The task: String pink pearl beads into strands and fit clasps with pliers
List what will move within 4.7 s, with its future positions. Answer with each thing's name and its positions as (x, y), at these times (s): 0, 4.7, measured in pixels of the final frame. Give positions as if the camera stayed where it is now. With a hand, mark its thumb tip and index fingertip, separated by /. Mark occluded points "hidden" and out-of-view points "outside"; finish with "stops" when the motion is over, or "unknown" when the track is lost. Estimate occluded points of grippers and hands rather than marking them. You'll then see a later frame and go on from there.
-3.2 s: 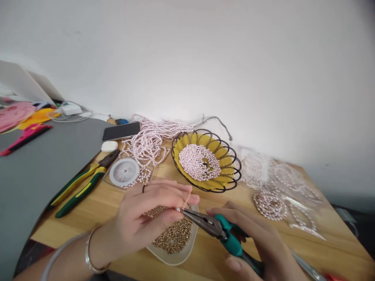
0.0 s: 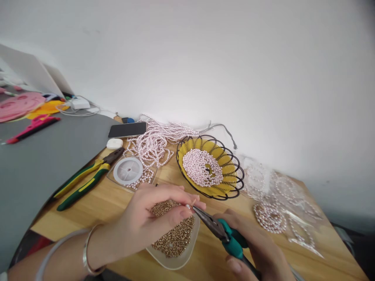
left hand: (189, 212)/(203, 209) (186, 201)/(194, 201)

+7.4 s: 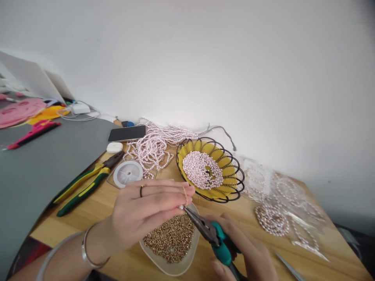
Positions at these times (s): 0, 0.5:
pink pearl strand with gold clasp: (182, 207) (184, 215)
left hand: (183, 203)/(193, 203) (195, 219)/(202, 216)
right hand: (208, 256)/(205, 221) (211, 265)/(202, 222)

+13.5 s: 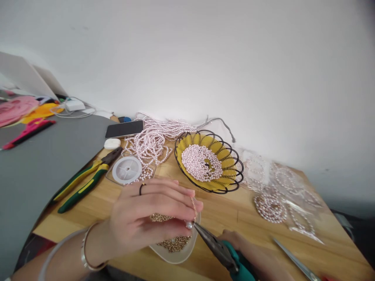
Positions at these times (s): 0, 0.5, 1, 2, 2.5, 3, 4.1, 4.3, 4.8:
teal-handled needle-nose pliers: hidden hidden (235, 227) (238, 244) stops
pink pearl strand with gold clasp: (190, 224) (189, 223) (186, 215) (196, 255) (180, 257) (184, 232) (177, 252) (178, 251) (177, 256)
left hand: (196, 231)/(201, 221) (193, 227)/(198, 223) (186, 215)/(187, 216) (198, 231)/(194, 230) (164, 213)/(159, 211) (156, 229)/(161, 222) (168, 240)/(167, 242) (167, 241)/(173, 240) (168, 243)/(177, 249)

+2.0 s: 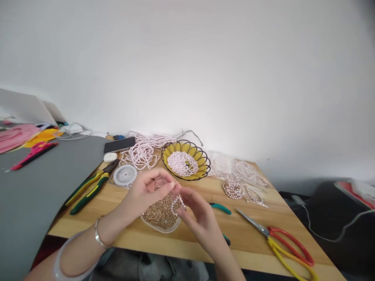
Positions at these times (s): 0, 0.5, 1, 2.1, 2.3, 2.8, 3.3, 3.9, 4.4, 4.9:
pink pearl strand with gold clasp: (177, 205) (170, 215) (174, 211) (169, 222) (170, 221) (169, 222) (163, 223) (130, 194) (151, 184) (152, 186)
left hand: (174, 184)/(173, 187) (157, 184)/(154, 189) (153, 210)/(157, 205) (162, 213)/(162, 216) (161, 214)/(166, 213) (162, 215)/(169, 218) (157, 197)/(158, 205) (151, 176)/(146, 183) (157, 161)/(155, 167) (155, 165)/(158, 163)
right hand: (177, 206)/(176, 191) (170, 205)/(167, 201) (171, 202)/(167, 194) (166, 206)/(161, 199) (166, 205)/(161, 198) unknown

